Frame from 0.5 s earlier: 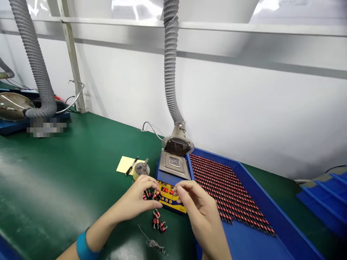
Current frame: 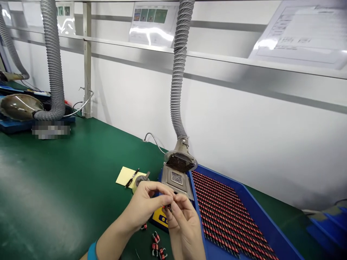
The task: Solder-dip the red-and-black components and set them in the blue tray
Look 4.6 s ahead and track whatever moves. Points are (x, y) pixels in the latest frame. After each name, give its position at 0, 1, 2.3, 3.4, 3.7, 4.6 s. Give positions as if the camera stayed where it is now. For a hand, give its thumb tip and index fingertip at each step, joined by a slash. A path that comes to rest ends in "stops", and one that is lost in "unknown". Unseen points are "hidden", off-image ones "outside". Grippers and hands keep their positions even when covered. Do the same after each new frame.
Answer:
pair of red-and-black components: (169, 207) (171, 220) (160, 206) hidden hidden (162, 213)
left hand: (176, 197)/(174, 198) (180, 240)/(185, 199) (174, 207)/(174, 217) (171, 211)/(175, 222) (173, 211)/(175, 222) (171, 208)/(176, 218)
right hand: (171, 200)/(174, 200) (187, 207)/(183, 219) (175, 209)/(176, 212) (189, 212)/(183, 227) (180, 210)/(175, 222) (179, 215)/(177, 212)

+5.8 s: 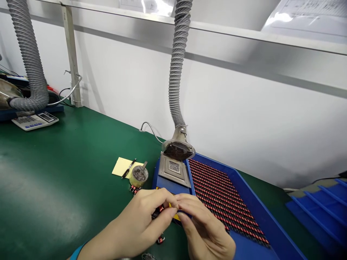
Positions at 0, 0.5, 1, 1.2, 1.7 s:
pair of red-and-black components: (159, 210) (161, 211) (159, 208) (163, 191) (157, 196)
left hand: (173, 205)/(175, 216) (173, 206)/(177, 218) (172, 204)/(175, 214) (174, 201)/(177, 182) (164, 180)/(163, 185)
right hand: (178, 211)/(178, 208) (186, 210)/(181, 216) (203, 205)/(199, 213) (179, 199)/(176, 198) (162, 198)/(163, 194)

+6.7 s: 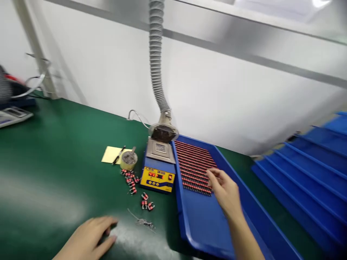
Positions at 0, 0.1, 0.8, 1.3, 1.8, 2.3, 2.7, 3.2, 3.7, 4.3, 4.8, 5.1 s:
pair of red-and-black components: (132, 188) (132, 188) (150, 172) (149, 176) (161, 168) (151, 169) (146, 167) (147, 170) (148, 171) (149, 171) (156, 187) (156, 186)
left hand: (115, 227)/(122, 218) (121, 213)/(125, 203) (147, 179)/(148, 174) (150, 163)/(150, 168) (140, 157)/(141, 146) (152, 166)/(153, 149) (147, 160)/(147, 148) (148, 163)/(148, 151) (149, 164)/(149, 153) (150, 166)/(150, 154) (159, 188)/(163, 161) (158, 189)/(162, 161)
right hand: (206, 171)/(206, 172) (202, 170)/(202, 168) (155, 168)/(151, 167) (147, 167)/(148, 167) (159, 165)/(158, 161) (154, 162)/(150, 157) (166, 162)/(156, 174) (175, 167)/(162, 188) (178, 168)/(163, 194) (175, 166)/(165, 194) (164, 171)/(160, 179) (169, 175)/(160, 165)

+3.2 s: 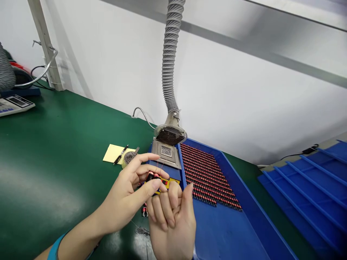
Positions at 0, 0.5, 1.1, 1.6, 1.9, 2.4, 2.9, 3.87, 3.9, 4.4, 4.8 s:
pair of red-and-black components: (153, 177) (155, 179) (156, 179) (163, 197) (163, 197) (164, 199) (164, 205) (163, 198) (162, 197) (150, 184) (150, 187)
left hand: (161, 176)/(160, 160) (162, 178)/(162, 162) (163, 179)/(163, 163) (172, 208)/(176, 172) (171, 209)/(175, 173) (170, 212)/(179, 177) (172, 228)/(179, 183) (166, 210)/(178, 185) (166, 208)/(178, 185) (164, 180)/(162, 191) (166, 187)/(163, 199)
right hand: (190, 181)/(175, 208) (196, 185)/(175, 213) (193, 183)/(178, 214) (181, 188)/(173, 197) (187, 195)/(173, 178) (174, 185)/(171, 191) (201, 180)/(193, 190) (174, 185)/(171, 195) (174, 185)/(171, 195) (166, 184)/(164, 188) (168, 183)/(166, 191)

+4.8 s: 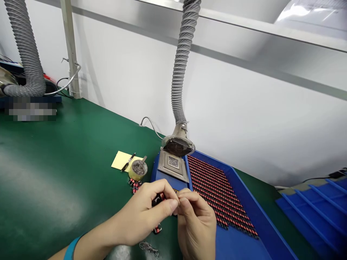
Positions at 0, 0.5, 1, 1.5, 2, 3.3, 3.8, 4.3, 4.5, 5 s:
left hand: (179, 200)/(175, 211) (177, 197)/(174, 210) (176, 191)/(173, 204) (175, 198)/(177, 207) (172, 197)/(177, 205) (176, 203)/(173, 210) (176, 199)/(180, 208) (175, 200)/(181, 210) (176, 200)/(179, 211) (175, 200)/(181, 208)
right hand: (180, 195)/(178, 204) (177, 199)/(180, 204) (174, 202)/(175, 209) (180, 203)/(175, 206) (181, 203)/(179, 197) (182, 198)/(177, 216) (180, 205)/(178, 204) (180, 205)/(181, 200) (180, 206)/(178, 203) (181, 205)/(182, 201)

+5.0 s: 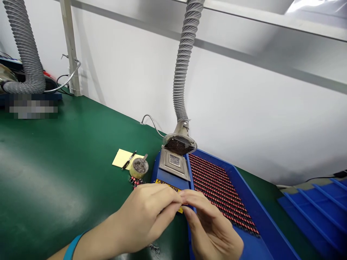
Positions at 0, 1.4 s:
right hand: (184, 205)/(185, 201) (185, 202)/(181, 212)

